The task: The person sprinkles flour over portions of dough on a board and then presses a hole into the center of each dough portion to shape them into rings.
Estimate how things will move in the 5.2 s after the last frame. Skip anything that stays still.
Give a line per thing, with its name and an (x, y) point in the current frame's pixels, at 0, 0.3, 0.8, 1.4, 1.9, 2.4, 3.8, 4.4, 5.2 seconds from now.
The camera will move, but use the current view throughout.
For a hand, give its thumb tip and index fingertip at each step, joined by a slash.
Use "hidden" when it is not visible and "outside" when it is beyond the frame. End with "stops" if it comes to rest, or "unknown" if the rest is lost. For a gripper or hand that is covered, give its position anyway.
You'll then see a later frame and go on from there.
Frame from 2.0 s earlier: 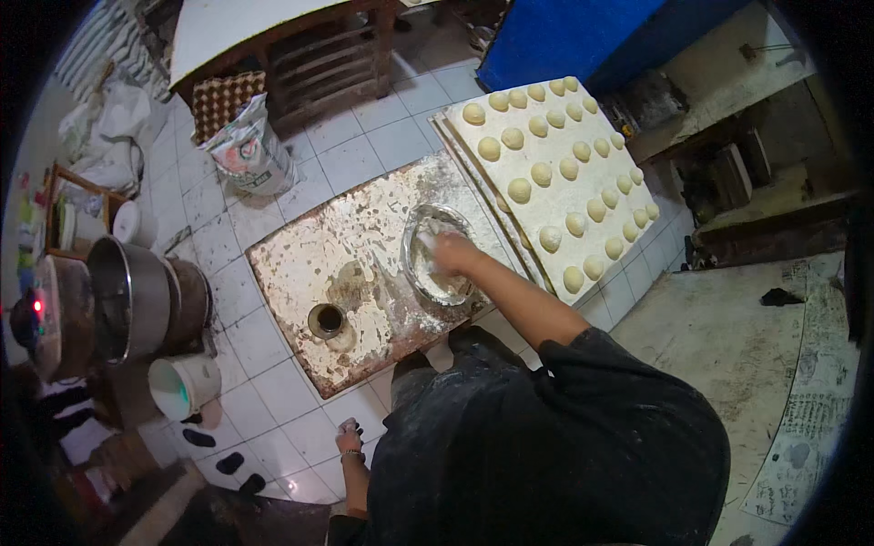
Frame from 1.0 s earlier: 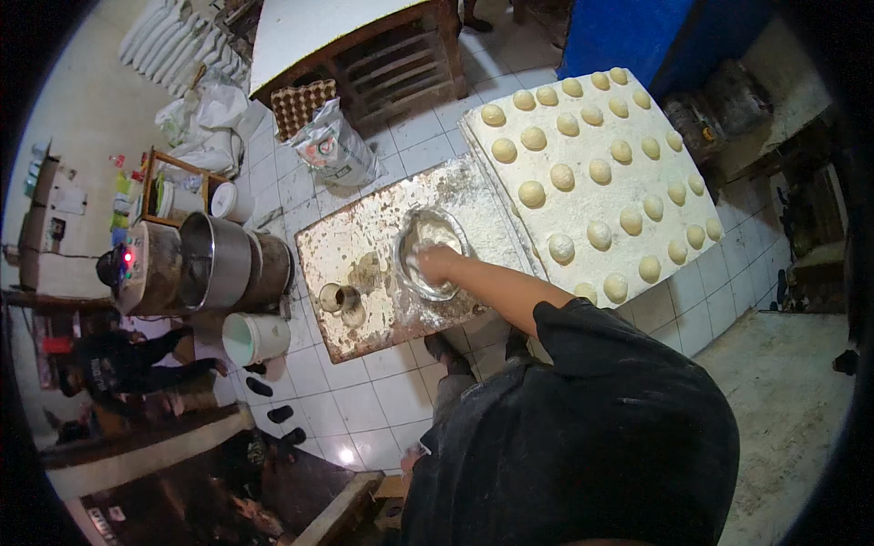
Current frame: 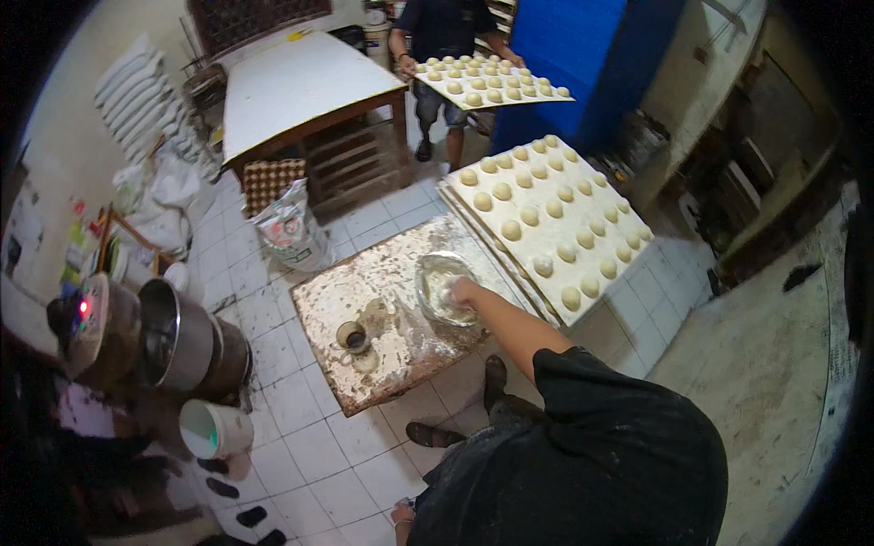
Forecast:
left hand: (407, 500)/(399, 500) (405, 496)/(402, 499) (462, 490)/(457, 491) (469, 490)/(467, 492) (502, 483)/(499, 485) (537, 488)/(532, 492) (465, 505)/(463, 506) (467, 483)/(465, 485) (476, 479)/(472, 483)
right hand: (455, 302)/(449, 297) (438, 273)/(433, 270) (461, 285)/(448, 282) (584, 191)/(572, 185) (629, 192)/(622, 189) (603, 162)/(599, 160) (422, 316)/(420, 313) (446, 149)/(436, 148) (536, 106)/(529, 103)

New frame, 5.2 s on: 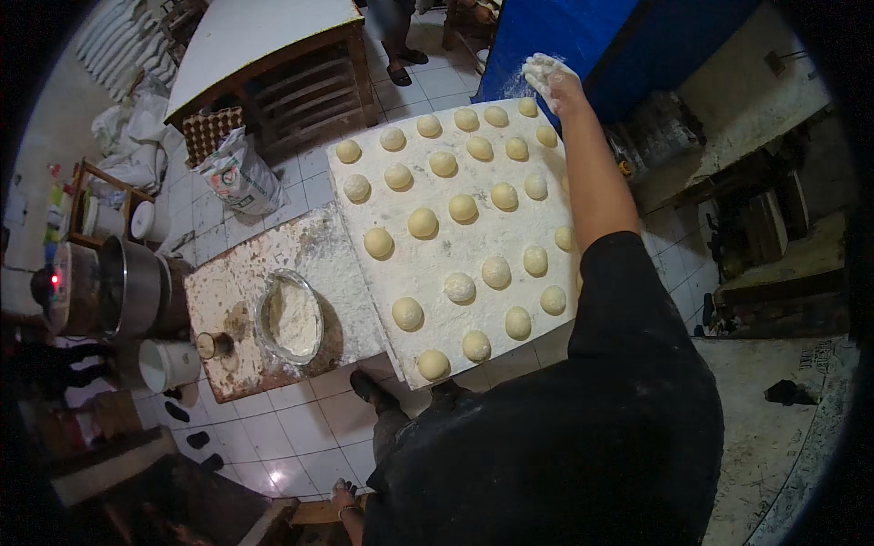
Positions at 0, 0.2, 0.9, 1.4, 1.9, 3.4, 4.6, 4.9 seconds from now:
left hand: (336, 479)/(336, 477) (331, 479)/(331, 477) (308, 465)/(311, 463) (291, 474)/(292, 472) (293, 462)/(293, 458) (270, 439)/(272, 438) (287, 457)/(289, 456) (317, 477)/(319, 478)
right hand: (534, 65)/(526, 58) (560, 87)/(554, 75) (291, 317)/(286, 302) (302, 301)/(304, 293) (478, 174)/(469, 164) (459, 352)/(459, 339) (298, 311)/(293, 301) (292, 321)/(292, 319)

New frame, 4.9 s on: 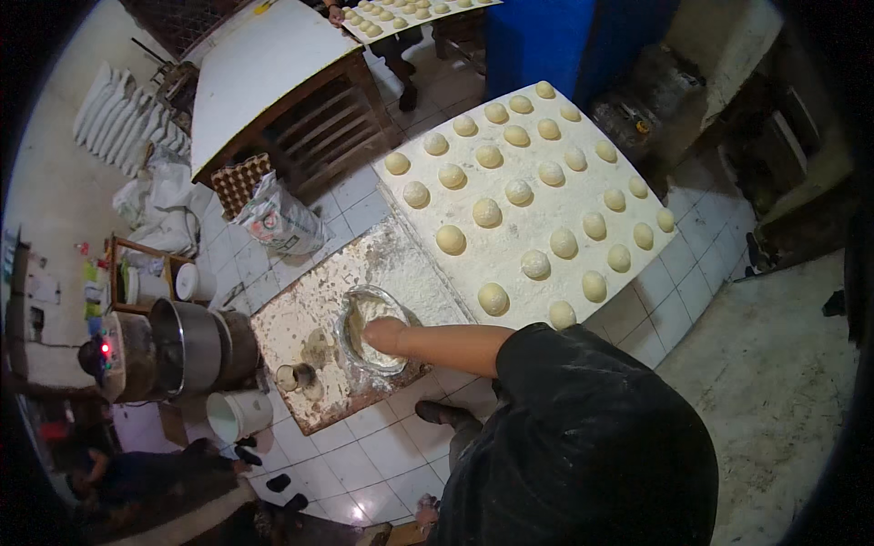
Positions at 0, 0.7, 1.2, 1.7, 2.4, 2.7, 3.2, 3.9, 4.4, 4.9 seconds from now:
left hand: (418, 492)/(420, 492) (412, 497)/(414, 496) (411, 495)/(411, 492) (353, 482)/(358, 481) (348, 452)/(350, 451) (410, 466)/(410, 464) (428, 483)/(425, 480) (414, 499)/(415, 497) (421, 479)/(422, 478) (443, 503)/(436, 500)
right hand: (372, 337)/(371, 336) (527, 108)/(522, 101) (379, 321)/(372, 313) (392, 337)/(399, 329) (478, 246)/(467, 231) (635, 153)/(624, 141) (666, 213)/(655, 202) (599, 272)/(587, 255) (664, 209)/(657, 198) (488, 253)/(477, 243)

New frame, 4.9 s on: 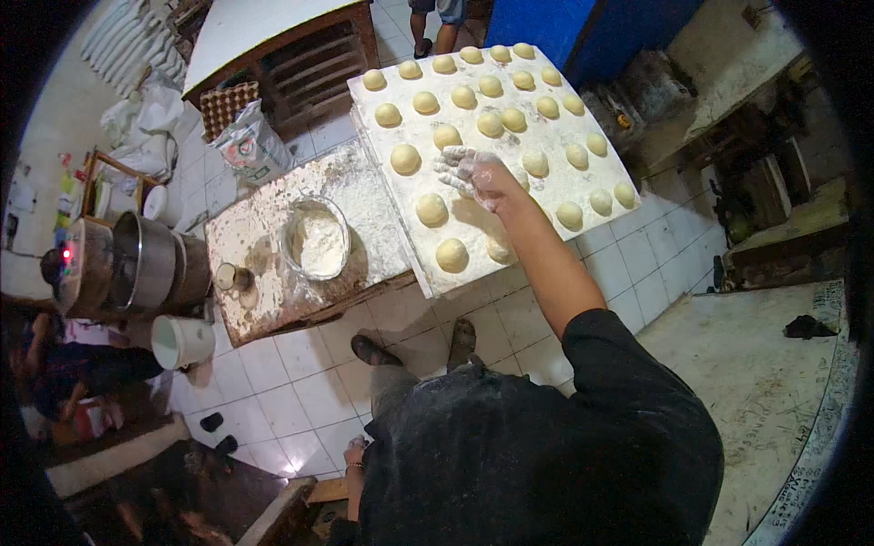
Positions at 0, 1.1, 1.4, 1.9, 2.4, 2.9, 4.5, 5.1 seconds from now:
left hand: (364, 441)/(358, 437) (306, 374)/(310, 376) (306, 363)/(309, 364) (352, 389)/(352, 390) (338, 372)/(342, 373) (307, 397)/(311, 398) (338, 381)/(340, 385) (327, 373)/(330, 375)
right hand: (456, 165)/(447, 156) (350, 237)/(352, 232) (411, 84)/(407, 78) (563, 33)/(558, 26) (418, 145)/(415, 143) (345, 254)/(343, 238) outside (581, 98)/(575, 96)

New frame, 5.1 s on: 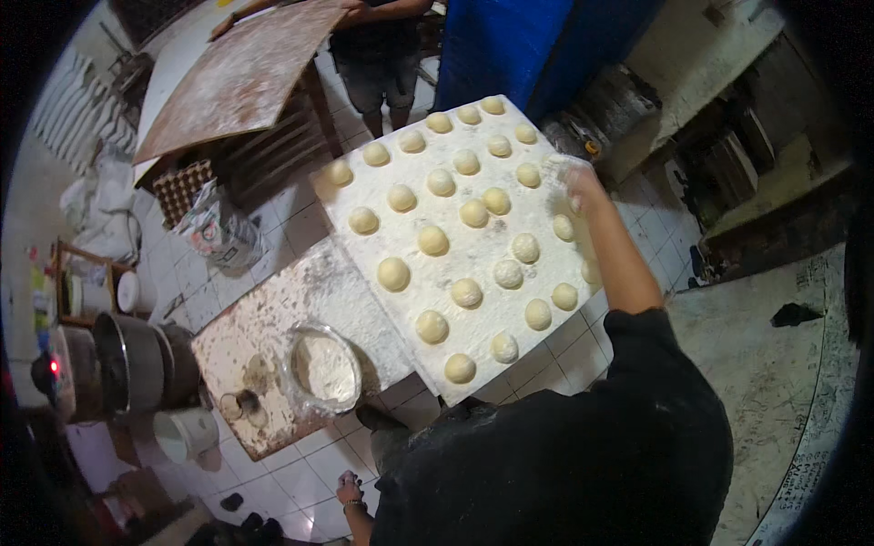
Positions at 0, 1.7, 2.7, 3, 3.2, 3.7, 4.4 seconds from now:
flour-dusted brown wooden board: (246, 78) (246, 78) (246, 78) (246, 78) (246, 78) (246, 78) (475, 227)
left hand: (343, 469)/(346, 469) (352, 488)/(355, 488) (321, 498)/(320, 495) (287, 500)/(290, 499) (293, 494)/(296, 493) (393, 438)/(388, 414) (428, 316)/(389, 325)
right hand: (554, 166)/(546, 163) (587, 194)/(582, 189) (384, 384)/(382, 372) (332, 336)/(346, 334) (310, 358)/(323, 339) (387, 321)/(383, 297) (606, 224)/(630, 205)

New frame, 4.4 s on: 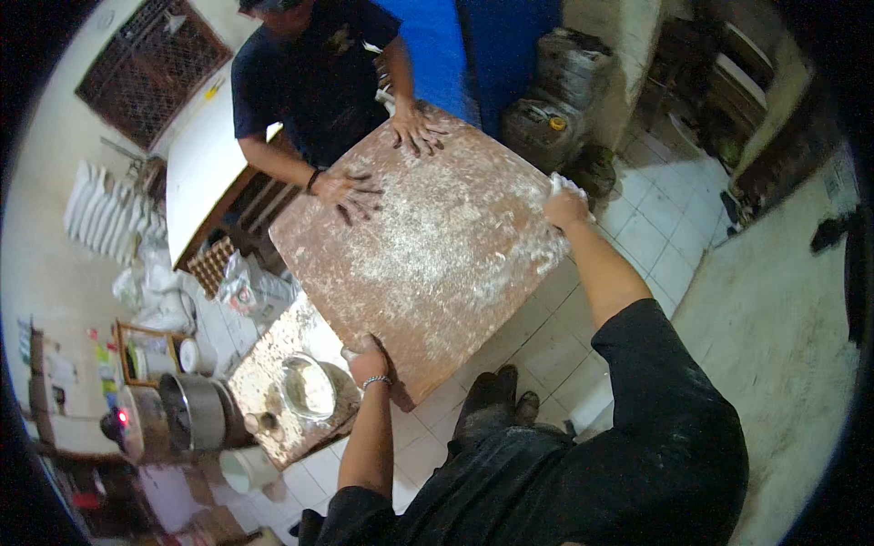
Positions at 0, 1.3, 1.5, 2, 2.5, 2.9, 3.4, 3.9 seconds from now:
flour-dusted brown wooden board: (423, 246) (402, 262) (401, 261) (402, 251) (405, 245) (421, 247) (422, 252) (442, 256)
left hand: (363, 337)/(341, 350) (355, 336)/(344, 365) (354, 335)/(342, 370) (361, 336)/(356, 364) (362, 340)/(359, 368) (367, 350)/(352, 373) (358, 344)/(345, 370) (373, 342)/(353, 368)
right hand: (531, 199)/(554, 167) (483, 216)/(484, 186) (402, 321)/(383, 286) (395, 332)/(370, 293) (396, 334)/(371, 297) (424, 270)/(409, 239) (530, 199)/(546, 198) (553, 206)/(562, 205)

